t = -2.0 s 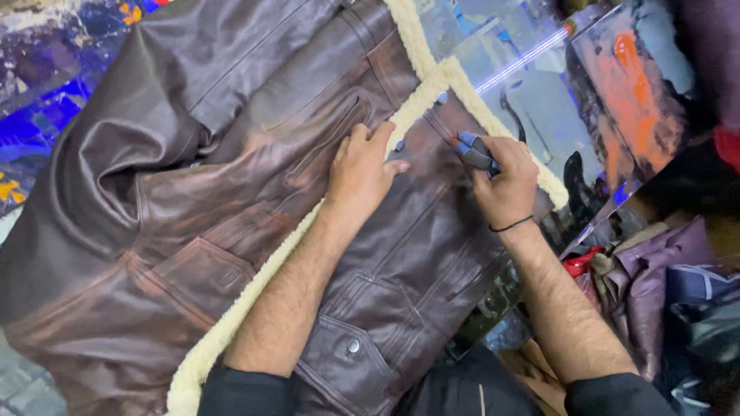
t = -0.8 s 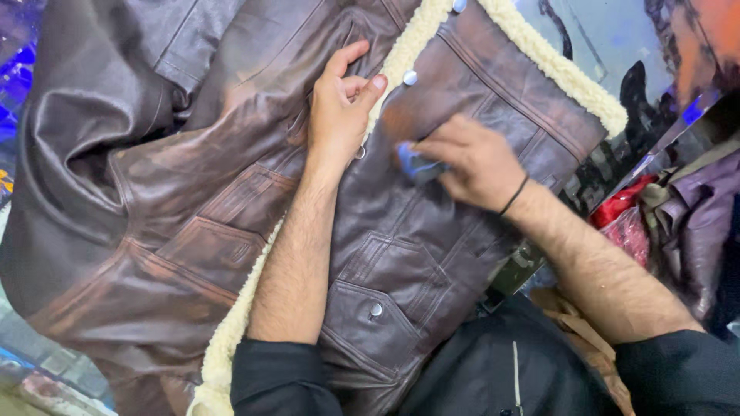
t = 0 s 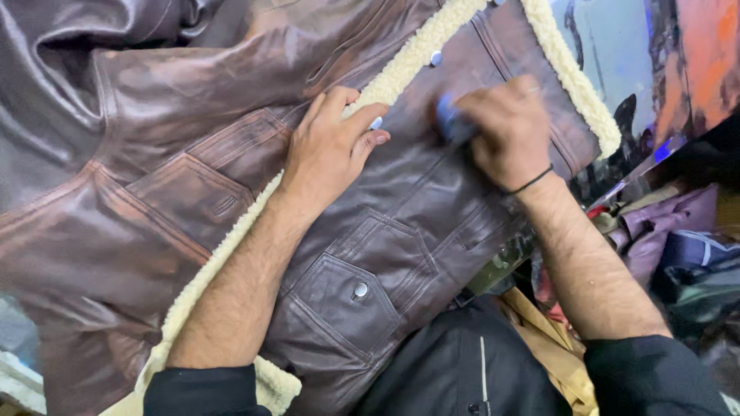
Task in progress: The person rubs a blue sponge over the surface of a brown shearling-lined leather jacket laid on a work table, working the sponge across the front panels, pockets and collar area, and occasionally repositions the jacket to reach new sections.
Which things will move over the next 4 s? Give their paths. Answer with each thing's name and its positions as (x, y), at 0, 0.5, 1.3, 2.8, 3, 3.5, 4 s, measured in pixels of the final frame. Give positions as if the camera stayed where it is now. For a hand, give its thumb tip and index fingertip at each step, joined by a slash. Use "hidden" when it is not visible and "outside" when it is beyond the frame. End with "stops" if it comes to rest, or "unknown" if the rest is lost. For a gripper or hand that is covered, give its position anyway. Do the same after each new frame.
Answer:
brown shearling-lined leather jacket: (295, 156) (290, 169) (301, 161) (304, 180) (307, 176) (289, 144) (289, 144)
blue sponge with orange stain: (453, 119) (443, 99) (419, 120) (400, 139) (454, 148) (385, 169) (445, 116)
left hand: (381, 135)/(380, 106) (370, 115)/(372, 100) (371, 103)/(373, 88) (345, 122)/(335, 80) (343, 127)/(339, 75) (331, 204)/(326, 167) (345, 309)/(310, 281)
right hand: (496, 127)/(469, 106) (456, 115)/(442, 95) (439, 130)/(411, 110) (436, 159)/(408, 135) (466, 145)/(453, 146) (420, 161)/(400, 160) (474, 119)/(445, 113)

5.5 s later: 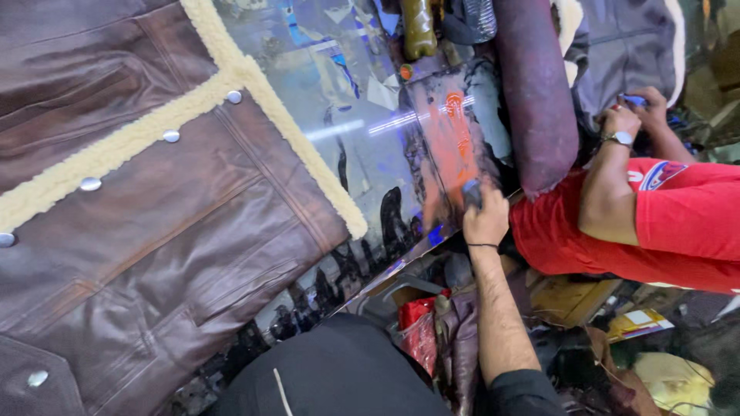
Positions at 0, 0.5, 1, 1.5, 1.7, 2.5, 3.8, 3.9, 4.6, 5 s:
brown shearling-lined leather jacket: (116, 202) (116, 202) (116, 202) (116, 202) (110, 195) (140, 205) (129, 207) (125, 202) stops
blue sponge with orange stain: (472, 193) (480, 194) (461, 176) (445, 163) (214, 225) (20, 264) outside outside outside outside
right hand: (472, 198)/(478, 182) (473, 189)/(482, 176) (475, 167)/(483, 166) (429, 158)/(434, 148) (234, 223)/(220, 211) (63, 276)/(4, 252) (39, 311)/outside (18, 305)/outside outside outside

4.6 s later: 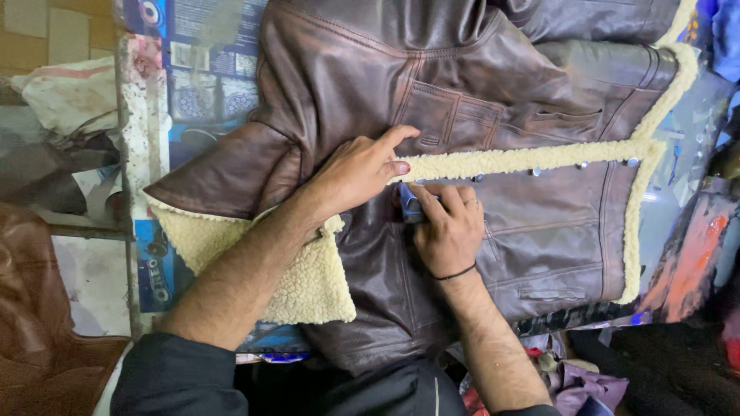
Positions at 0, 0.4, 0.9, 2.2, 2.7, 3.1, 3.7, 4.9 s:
blue sponge with orange stain: (408, 202) (396, 207) (417, 207) (503, 211) (513, 241) (506, 246) (523, 281) outside
left hand: (408, 166)/(415, 132) (408, 164)/(413, 129) (404, 165)/(410, 130) (418, 288)/(428, 271) (428, 267)/(440, 255) (420, 270)/(433, 250) (403, 261)/(416, 245) (446, 292)/(436, 286)
right hand: (430, 216)/(411, 183) (420, 226)/(405, 193) (438, 219)/(420, 196) (506, 222)/(498, 200) (516, 239)/(509, 219) (505, 232)/(504, 209) (512, 275)/(515, 248) (696, 131)/(713, 119)

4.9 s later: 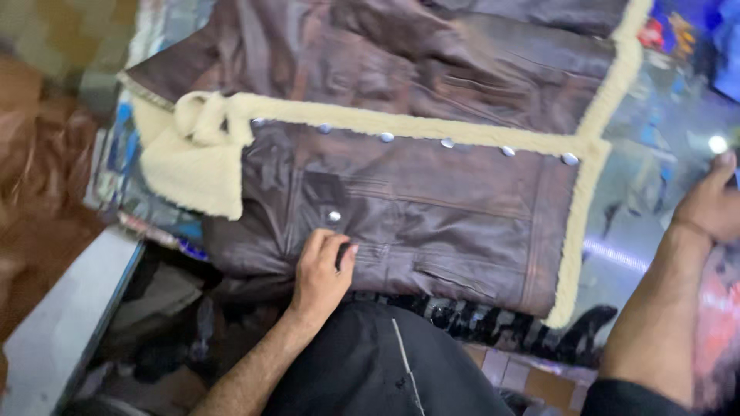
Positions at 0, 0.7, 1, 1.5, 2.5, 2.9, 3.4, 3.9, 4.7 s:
blue sponge with orange stain: (735, 176) outside outside stops
left hand: (354, 249)/(345, 240) (336, 202)/(343, 169) (333, 215)/(344, 199) (339, 211)/(343, 202) (344, 217)/(350, 207) (325, 226)/(341, 208) (323, 221)/(338, 200) (313, 218)/(334, 192) (289, 209)/(300, 168)
right hand: (674, 149)/(705, 142) (342, 233)/(345, 211) (330, 247)/(342, 219) (311, 242)/(336, 224) (316, 232)/(335, 231) (320, 235)/(327, 239) (325, 231)/(325, 235) (319, 230)/(339, 224) (272, 276)/(272, 253)

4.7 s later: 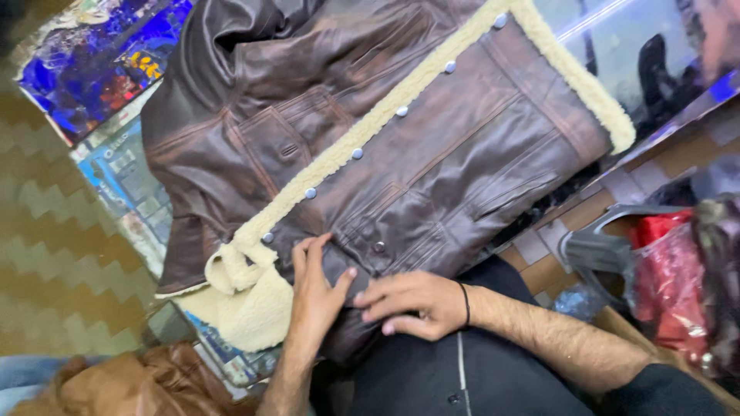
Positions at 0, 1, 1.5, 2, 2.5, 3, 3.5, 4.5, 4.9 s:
brown shearling-lined leather jacket: (347, 150) (347, 150) (347, 150) (347, 150) (345, 144) (363, 155) (361, 160) (355, 175) (341, 163)
blue sponge with orange stain: outside outside outside outside (431, 190) (347, 191) (311, 199) (381, 197) (457, 164)
left hand: (347, 265)/(322, 231) (410, 218)/(363, 210) (418, 218)/(368, 209) (349, 254)/(309, 241) (333, 236)/(303, 242) (341, 249)/(342, 245) (347, 257)/(347, 247) (348, 271)/(346, 263) (338, 271)/(311, 258)
right hand: (388, 319)/(370, 305) outside outside outside (454, 174)/(439, 161) (396, 194)/(365, 187) (362, 209)/(340, 200) (433, 197)/(407, 183) (524, 150)/(497, 139)

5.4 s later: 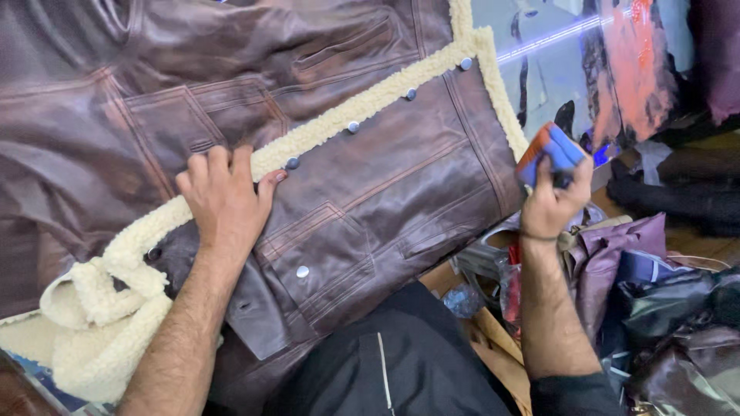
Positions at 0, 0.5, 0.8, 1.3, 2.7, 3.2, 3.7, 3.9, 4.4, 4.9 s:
brown shearling-lined leather jacket: (301, 144) (247, 37) (221, 27) (260, 51) (286, 62) stops
blue sponge with orange stain: (550, 156) (479, 50) (557, 77) (510, 77) (518, 72) (487, 77) (488, 100) (524, 120) (524, 124) (634, 118)
left hand: (282, 177)/(249, 156) (191, 57)/(168, 45) (183, 63)/(147, 35) (164, 155)/(124, 132) (477, 117)/(473, 60) (476, 131)/(469, 57) (480, 136)/(473, 57) (481, 135)/(474, 52) (475, 132)/(469, 52) (363, 177)/(318, 140)
right hand: (540, 165)/(550, 147) (491, 41)/(495, 21) (555, 73)/(560, 57) (515, 83)/(509, 67) (538, 75)/(536, 62) (499, 94)/(504, 72) (510, 114)/(512, 96) (522, 126)/(526, 106) (526, 131)/(531, 116) (644, 113)/(658, 103)

